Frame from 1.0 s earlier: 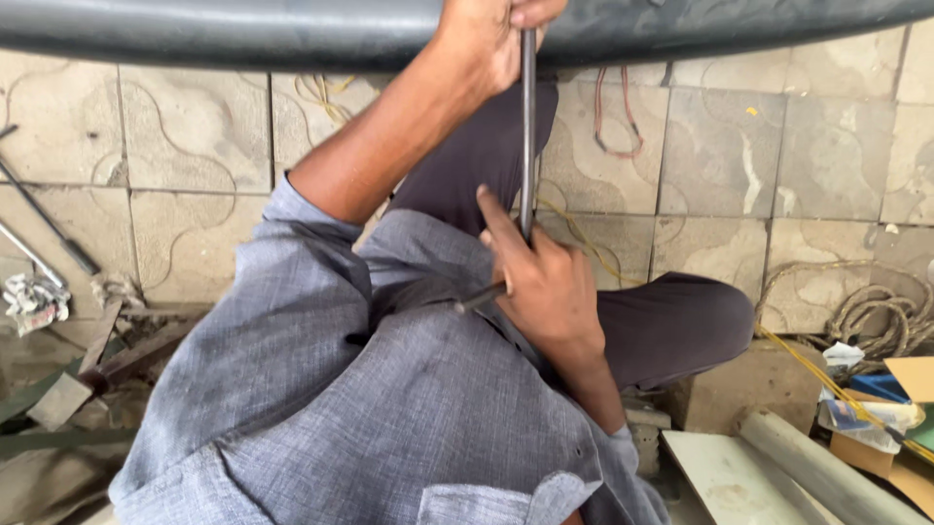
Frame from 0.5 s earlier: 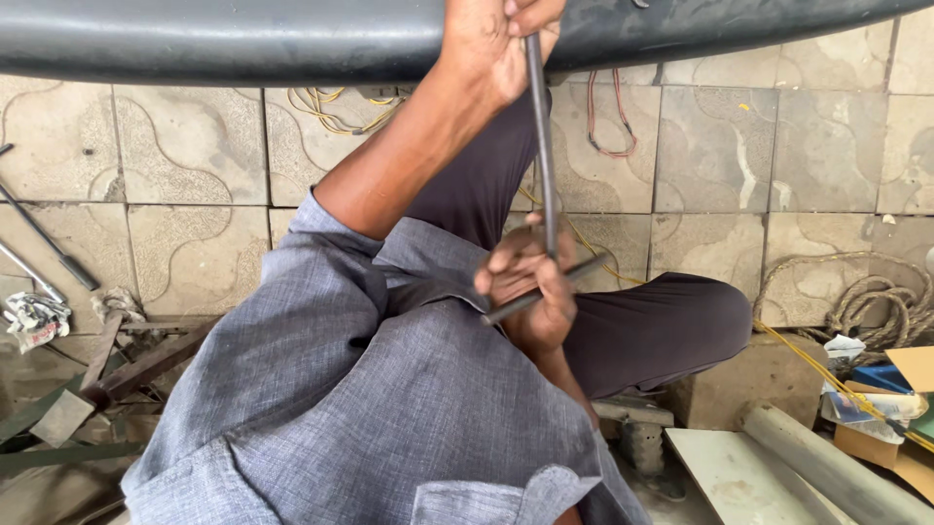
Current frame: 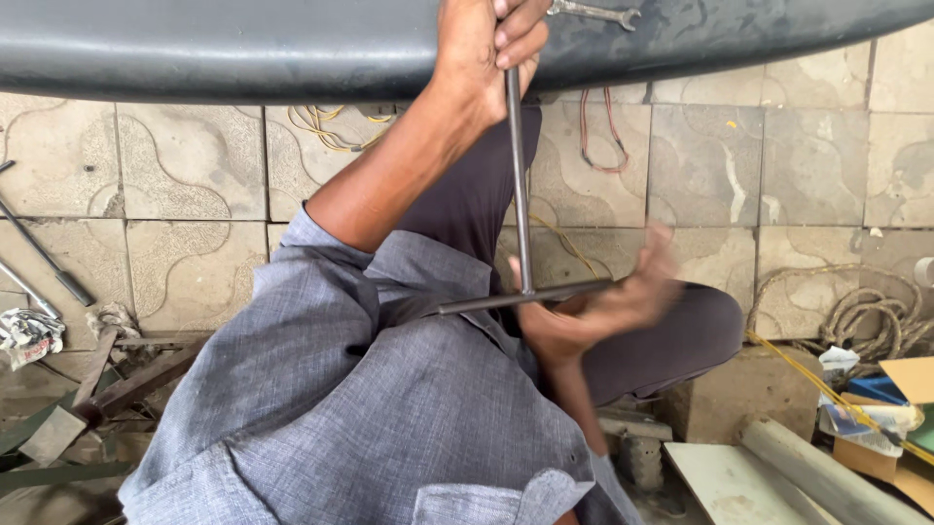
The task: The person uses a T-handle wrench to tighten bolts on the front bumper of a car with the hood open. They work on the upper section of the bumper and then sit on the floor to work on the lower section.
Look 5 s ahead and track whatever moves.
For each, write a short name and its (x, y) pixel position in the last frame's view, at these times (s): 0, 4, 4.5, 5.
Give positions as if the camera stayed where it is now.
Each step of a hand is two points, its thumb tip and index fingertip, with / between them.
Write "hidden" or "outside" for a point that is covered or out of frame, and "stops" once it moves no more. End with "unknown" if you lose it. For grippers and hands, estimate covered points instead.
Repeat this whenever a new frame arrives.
dark metal T-handle wrench: (517, 143) (471, 152) (488, 159) (520, 143)
left hand: outside/(495, 2) outside/(456, 18) unknown
right hand: (548, 270)/(580, 243) (457, 303)/(464, 279) (477, 279)/(475, 260) (502, 261)/(509, 248)

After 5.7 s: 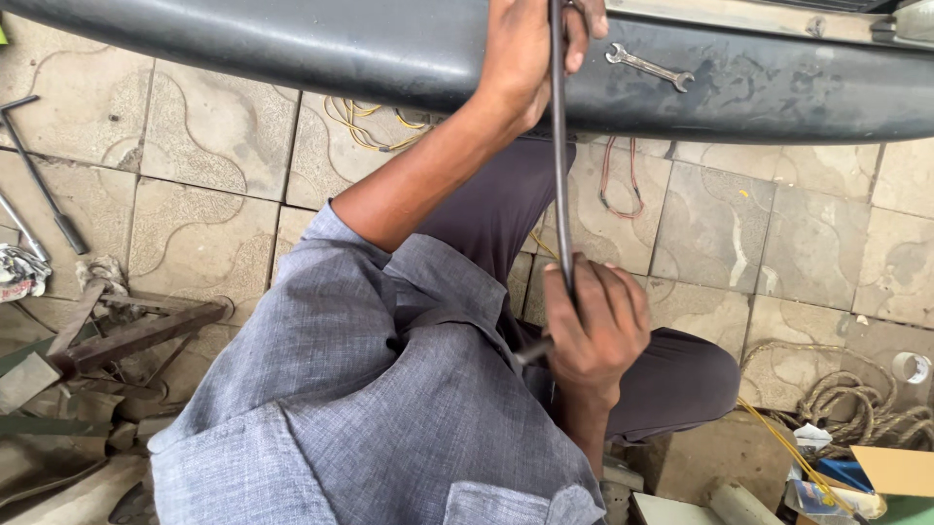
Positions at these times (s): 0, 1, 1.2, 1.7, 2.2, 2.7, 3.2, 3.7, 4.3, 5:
dark metal T-handle wrench: (560, 157) (546, 143) (544, 143) (552, 158) (709, 188) (704, 240) (810, 224) (871, 227) (871, 192) (884, 193)
left hand: outside/(588, 13) outside outside (577, 7)/(580, 41) (672, 78)/(679, 47) (628, 170)/(614, 171) (774, 112)/(783, 107) (891, 95)/(901, 96) (921, 88)/(926, 48) (929, 73)/(927, 48)
right hand: (559, 272)/(555, 263) (538, 294)/(516, 262) (540, 301)/(517, 274) (542, 328)/(530, 311) (774, 297)/(755, 278) (818, 280)/(803, 283) (880, 336)/(873, 335) (830, 313)/(907, 319) (804, 296)/(873, 297) (827, 294)/(877, 298)

